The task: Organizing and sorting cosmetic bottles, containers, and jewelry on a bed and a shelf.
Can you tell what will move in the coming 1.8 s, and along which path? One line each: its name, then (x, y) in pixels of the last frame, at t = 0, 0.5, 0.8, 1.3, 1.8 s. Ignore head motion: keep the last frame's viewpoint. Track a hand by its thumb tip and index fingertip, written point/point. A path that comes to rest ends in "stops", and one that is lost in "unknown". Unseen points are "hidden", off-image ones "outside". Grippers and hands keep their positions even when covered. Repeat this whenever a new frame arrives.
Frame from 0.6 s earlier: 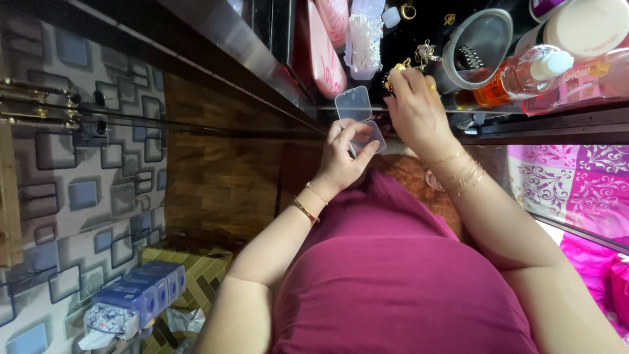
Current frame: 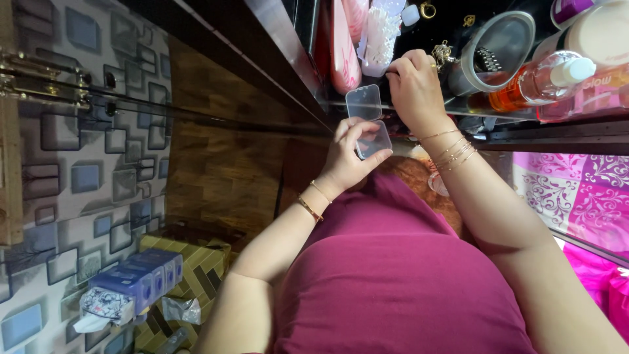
tiny earring: hidden (392, 100) (383, 135) (390, 139) (384, 142)
left hand: (386, 153)/(376, 128) (389, 151)/(378, 123) (393, 145)/(379, 119) (400, 152)/(383, 124) (394, 154)/(379, 128)
right hand: (392, 74)/(390, 71) (396, 102)/(395, 96) (390, 142)/(394, 136) (418, 116)/(419, 106) (423, 92)/(414, 64)

